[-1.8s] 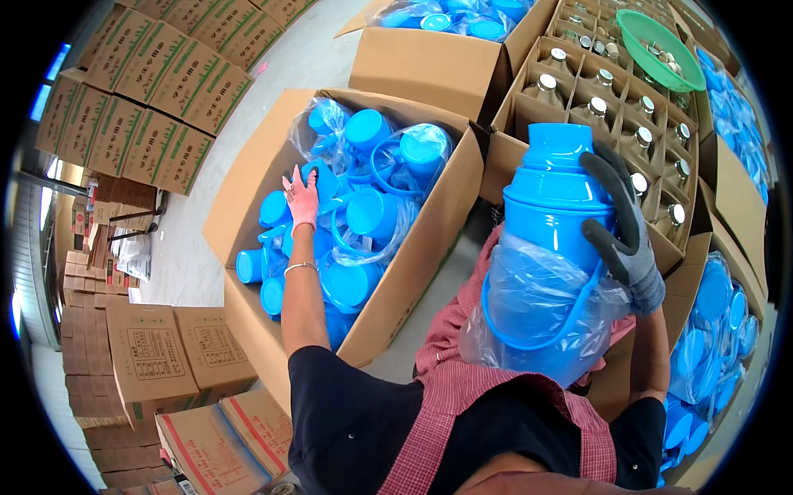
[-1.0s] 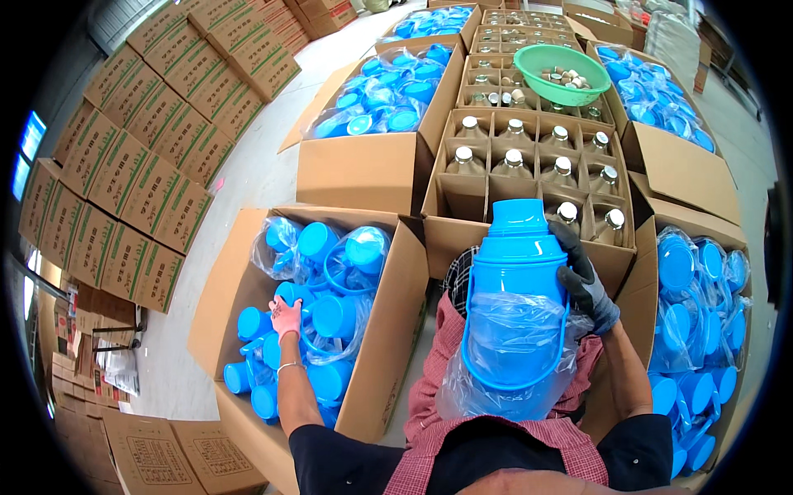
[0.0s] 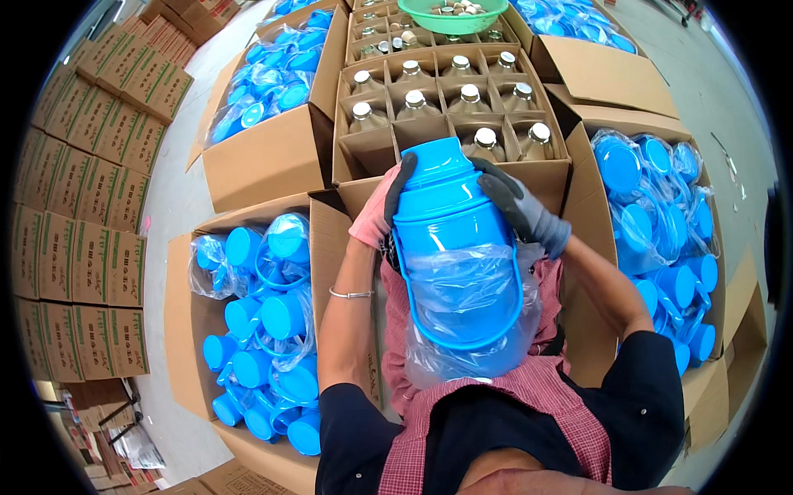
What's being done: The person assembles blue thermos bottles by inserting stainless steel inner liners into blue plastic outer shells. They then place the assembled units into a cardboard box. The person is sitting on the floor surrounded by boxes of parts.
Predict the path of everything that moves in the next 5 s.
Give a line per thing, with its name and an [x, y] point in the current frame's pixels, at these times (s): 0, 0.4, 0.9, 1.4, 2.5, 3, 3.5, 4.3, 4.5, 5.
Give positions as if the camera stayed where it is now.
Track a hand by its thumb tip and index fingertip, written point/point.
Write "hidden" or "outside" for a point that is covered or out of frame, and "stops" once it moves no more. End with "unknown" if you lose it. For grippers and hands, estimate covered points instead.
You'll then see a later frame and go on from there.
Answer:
blue plastic thermos shell: [458, 282] [462, 286] [459, 278] [455, 275] [452, 296] [447, 271] stops
blue thermos shoulder with spout: [439, 179] [448, 179] [438, 178] [430, 179] [422, 173] [414, 148] [387, 152] [382, 163] [380, 164] [330, 161]
shiny silver thermos liner: [470, 105] [470, 105] [470, 105] [470, 105] [470, 105] [470, 105] [470, 105] [416, 111] [412, 113] [393, 52]
clear plastic bag: [468, 312] [470, 313] [465, 298] [460, 300] [454, 308] [448, 286] stops
left hand: [412, 157]/[430, 158] [396, 157]/[403, 159] [390, 164]/[396, 165] [398, 164]/[411, 160] [388, 155]/[406, 148] [423, 204]/[378, 118] [400, 170]/[388, 151] [391, 175]/[370, 165] [393, 176]/[364, 157] [316, 174]/[299, 162]
right hand: [481, 184]/[469, 162] [465, 161]/[455, 143] [438, 147]/[430, 128] [442, 152]/[431, 128] [408, 157]/[414, 125] [433, 183]/[402, 103] [387, 152]/[376, 118] [417, 116]/[411, 91] [413, 120]/[406, 96] [393, 17]/outside

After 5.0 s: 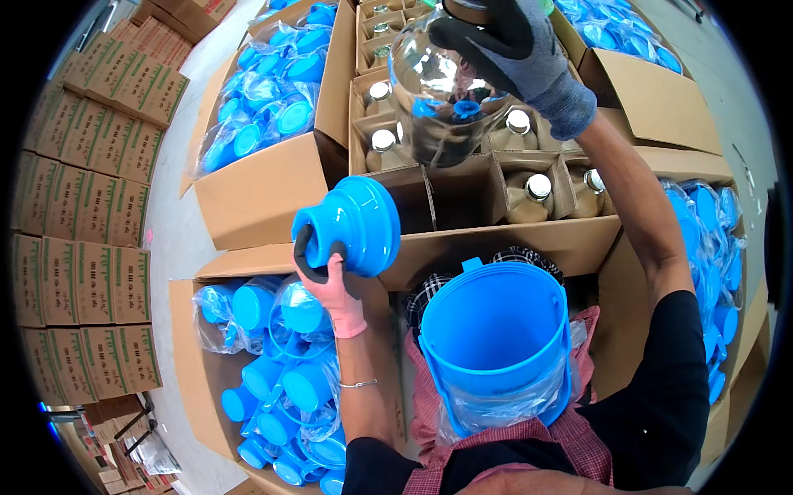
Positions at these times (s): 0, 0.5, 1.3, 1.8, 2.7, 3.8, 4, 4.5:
blue thermos shoulder with spout: [349, 228] [280, 138] [338, 51] [411, 62] [412, 89] [400, 139] [383, 100] [234, 8]
shiny silver thermos liner: [449, 89] [406, 100] [419, 127] [423, 133] [414, 108] [393, 151] [388, 119] [415, 191]
left hand: [332, 249]/[308, 230] [276, 186]/[238, 170] [292, 66]/[244, 44] [418, 97]/outside [437, 133]/[352, 36] [410, 203]/[337, 108] [399, 156]/[314, 75] [238, 26]/outside
right hand: [450, 27]/outside [362, 91]/[378, 4] [431, 17]/outside [488, 39]/[448, 37] [450, 84]/[447, 57] [458, 71]/[405, 64] [455, 35]/[405, 29] unknown

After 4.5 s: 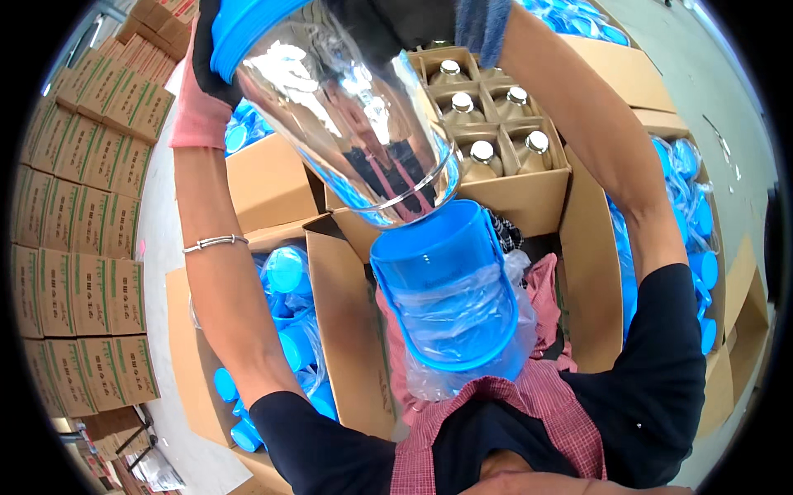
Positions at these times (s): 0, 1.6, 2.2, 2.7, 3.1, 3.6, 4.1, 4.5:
blue plastic thermos shell: [446, 287] [466, 306] [495, 328] [529, 312] [526, 340] [537, 319] [508, 363] [503, 355]
blue thermos shoulder with spout: [254, 25] [442, 210] [487, 286] [557, 240] [582, 283] [575, 260] [555, 309] [552, 349]
clear plastic bag: [461, 324] [472, 338] [491, 372] [503, 395] [495, 415] [514, 391] [493, 427] [490, 422]
left hand: [257, 35]/outside [420, 230]/[397, 210] [464, 230]/[475, 218] [490, 335]/[493, 311] [473, 336]/[487, 330] [523, 372]/[514, 323] [425, 368]/[470, 351] [446, 367]/[453, 333]
right hand: outside [447, 173]/[423, 170] [500, 288]/[430, 230] [562, 213]/[545, 161] [602, 264]/[570, 192] [574, 226]/[552, 179] [566, 292]/[531, 232] [552, 353]/[499, 292]

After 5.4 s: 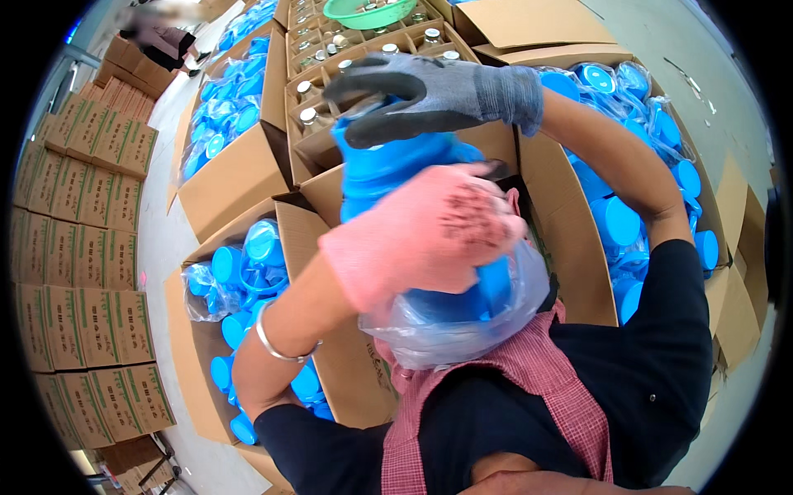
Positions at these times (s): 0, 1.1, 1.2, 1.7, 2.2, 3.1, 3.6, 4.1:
blue plastic thermos shell: [446, 272] [402, 209] [400, 228] [400, 193] [191, 349] [210, 360] [216, 344] [226, 338]
blue thermos shoulder with spout: [396, 161] hidden hidden [343, 291] [219, 360] [195, 365] [199, 351] [218, 334]
clear plastic bag: [456, 324] [407, 230] [406, 251] [397, 179] [182, 353] [217, 358] [220, 341] hidden
left hand: [465, 259]/[486, 241] [296, 244]/[296, 233] [306, 235]/[308, 224] [307, 257]/[315, 236] [224, 380]/[222, 354] [154, 378]/[158, 371] [176, 366]/[179, 357] [196, 287]/[186, 300]
right hand: [367, 142]/[337, 101] [476, 164]/[450, 147] [476, 183]/[430, 164] [480, 60]/[455, 35] [261, 373]/[199, 367] [273, 238]/[259, 223] stops

